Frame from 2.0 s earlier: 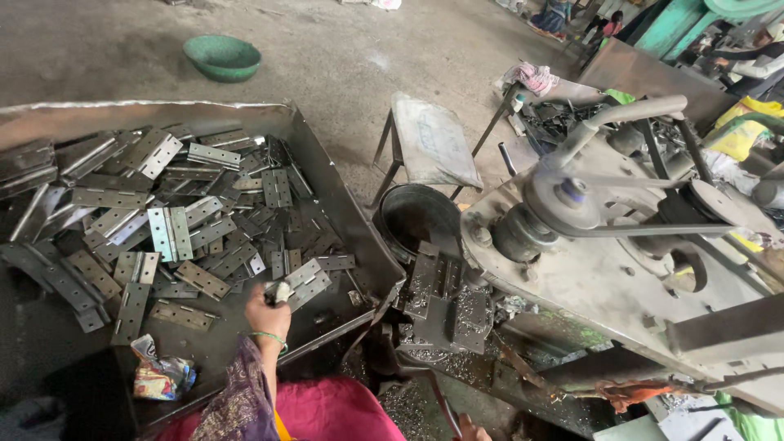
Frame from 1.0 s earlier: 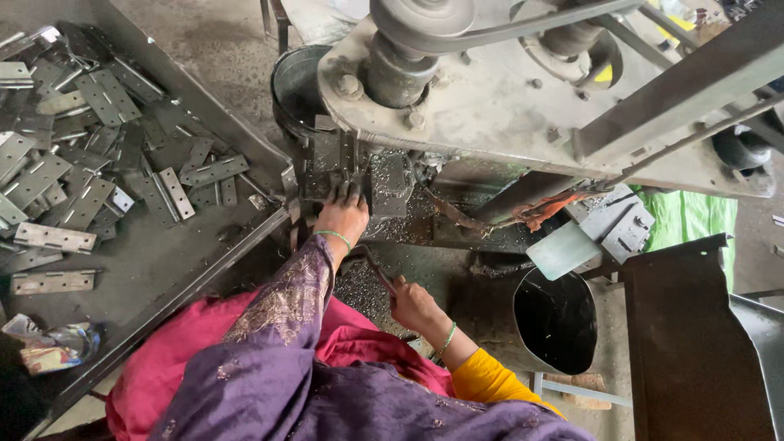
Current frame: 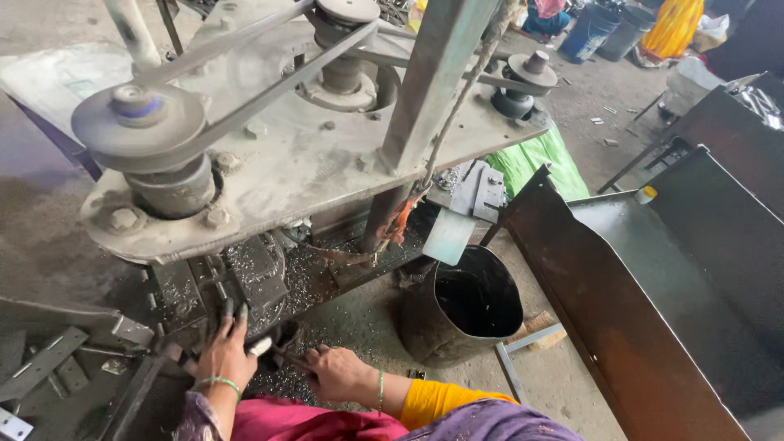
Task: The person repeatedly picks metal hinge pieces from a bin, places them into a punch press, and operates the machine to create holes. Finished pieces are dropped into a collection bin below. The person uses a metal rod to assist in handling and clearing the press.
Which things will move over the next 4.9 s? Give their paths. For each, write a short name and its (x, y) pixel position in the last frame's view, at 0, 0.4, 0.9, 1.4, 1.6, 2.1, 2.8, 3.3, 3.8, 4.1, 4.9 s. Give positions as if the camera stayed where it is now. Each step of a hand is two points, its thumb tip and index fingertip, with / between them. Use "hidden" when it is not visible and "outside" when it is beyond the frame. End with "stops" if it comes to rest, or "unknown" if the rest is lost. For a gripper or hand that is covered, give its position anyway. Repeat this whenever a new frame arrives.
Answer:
steel butt hinge: (218, 294) (179, 277) (179, 277) (179, 277) (179, 277) (179, 277) (197, 267) (197, 262) stops
bent metal lever rod: (292, 359) (284, 360) hidden hidden hidden hidden (288, 329) (287, 330) (306, 357) (304, 346) (306, 342)
left hand: (248, 350)/(243, 307) (120, 392)/(183, 301) (115, 433)/(175, 320) (147, 414)/(186, 329) (147, 409)/(186, 325) (238, 363)/(192, 321) (240, 318)/(245, 319) (235, 314)/(240, 313) (234, 320)/(243, 316) (229, 306)/(236, 302) (226, 311)/(236, 310)
right hand: (310, 381)/(313, 358) (309, 359)/(298, 348) outside/(226, 391) outside/(222, 395) outside/(220, 406) (262, 420)/(244, 375) (307, 342)/(315, 329) (304, 343)/(311, 328) (318, 373)/(322, 360) (327, 362)/(330, 347) (330, 361)/(332, 347)

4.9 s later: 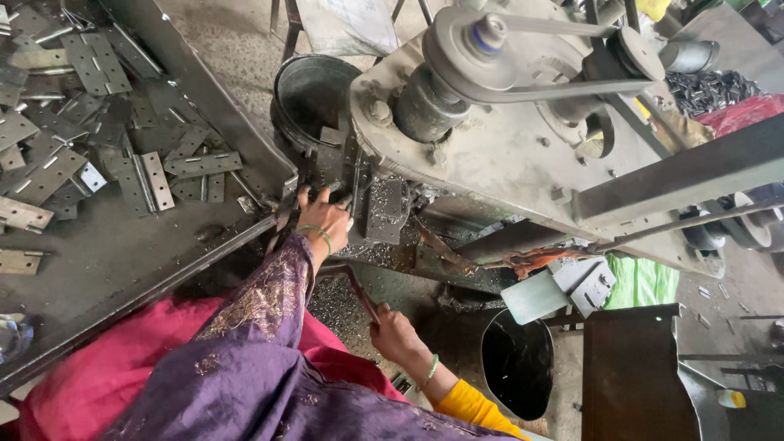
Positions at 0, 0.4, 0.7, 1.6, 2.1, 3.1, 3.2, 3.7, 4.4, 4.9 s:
bent metal lever rod: (363, 296) (360, 306) (362, 296) (346, 316) (348, 308) (355, 297) (355, 298) (354, 310) (359, 295) (360, 298)
left hand: (336, 230)/(340, 234) (334, 234)/(339, 225) (335, 234)/(338, 232) (319, 239)/(329, 209) (320, 251)/(337, 220) (333, 242)/(342, 214) (330, 244)/(338, 219) (327, 238)/(340, 217) (332, 230)/(340, 223) (333, 231)/(340, 229)
right hand: (371, 327)/(379, 317) (371, 329)/(378, 319) (372, 329)/(379, 317) (349, 345)/(355, 336) (355, 342)/(366, 333) (374, 330)/(377, 319) (374, 329)/(377, 318) (360, 332)/(368, 318) (375, 321)/(381, 311) (373, 324)/(380, 313)

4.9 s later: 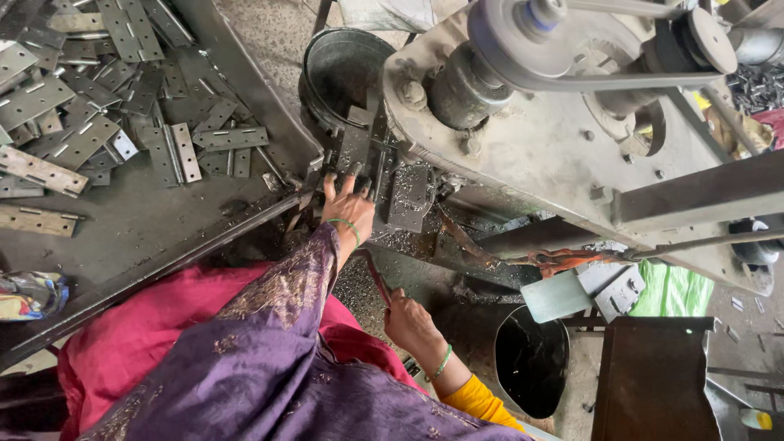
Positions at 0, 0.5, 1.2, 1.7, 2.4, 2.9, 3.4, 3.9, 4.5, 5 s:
steel butt hinge: (369, 157) (372, 151) (374, 149) (372, 142) (372, 180) (375, 188) (379, 176) (373, 270) (359, 250) (378, 167)
left hand: (358, 215)/(365, 213) (365, 198)/(371, 194) (364, 192)/(368, 195) (366, 191)/(372, 181) (342, 244)/(364, 201) (363, 248)/(372, 240) (378, 222)/(379, 203) (380, 266)/(377, 243) (360, 250)/(355, 237) (374, 226)/(378, 210)
right hand: (392, 310)/(399, 299) (381, 316)/(388, 305) (392, 310)/(400, 297) (382, 309)/(388, 300) (397, 304)/(400, 294) (394, 312)/(397, 295) (393, 301)/(398, 284) (393, 302)/(397, 275) (385, 300)/(392, 271) (389, 301)/(395, 277)

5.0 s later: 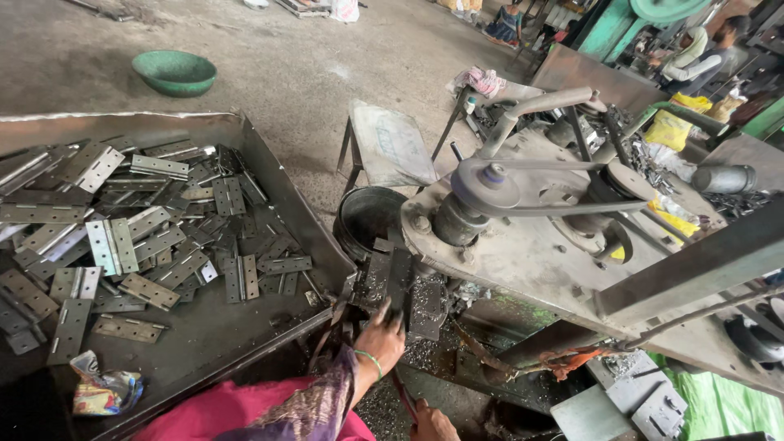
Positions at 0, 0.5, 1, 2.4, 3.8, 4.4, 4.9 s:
steel butt hinge: (398, 284) (397, 279) (392, 301) stops
bent metal lever rod: (405, 397) (406, 397) (409, 391) (407, 369) stops
left hand: (396, 340)/(399, 326) (394, 357)/(406, 314) (366, 372)/(362, 366) (330, 355)/(341, 350) (317, 358)/(333, 350) stops
right hand: (413, 426)/(419, 399) (408, 407)/(411, 393) (412, 399)/(412, 379) (413, 386)/(421, 381) stops

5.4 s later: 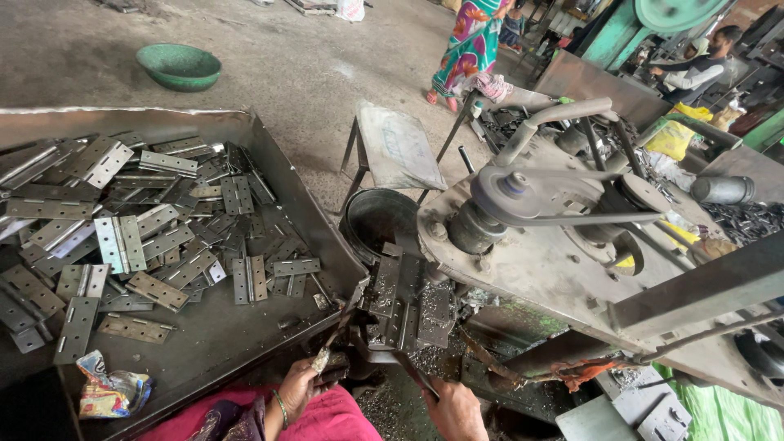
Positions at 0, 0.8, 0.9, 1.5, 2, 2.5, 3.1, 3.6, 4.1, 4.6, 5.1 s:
left hand: (327, 357)/(336, 351) (335, 354)/(345, 350) (335, 358)/(346, 349) (336, 361)/(348, 354) (336, 362)/(347, 354) (335, 363)/(348, 356) (336, 360)/(343, 355) (336, 363)/(351, 353) stops

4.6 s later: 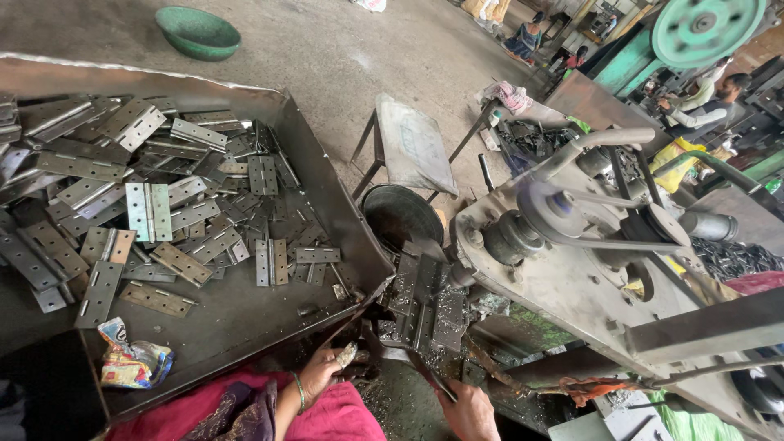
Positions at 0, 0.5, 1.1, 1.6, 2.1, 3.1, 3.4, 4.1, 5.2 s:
bent metal lever rod: (430, 374) (433, 375) (431, 376) (431, 377) (430, 378) (432, 377) (432, 377) (433, 377) (419, 362)
left hand: (354, 355)/(366, 349) (356, 358)/(367, 350) (353, 357)/(359, 349) (354, 359)/(366, 354) (352, 358)/(365, 351) (354, 357)/(366, 350) (353, 356)/(366, 348) (353, 360)/(367, 353) (211, 268)/(158, 237)
right hand: (440, 392)/(446, 387) (441, 391)/(448, 386) (441, 393)/(448, 387) (440, 394)/(447, 386) (441, 394)/(446, 389) (440, 393)/(448, 386) (440, 392)/(448, 384) (440, 392)/(448, 388) (428, 362)/(437, 349)

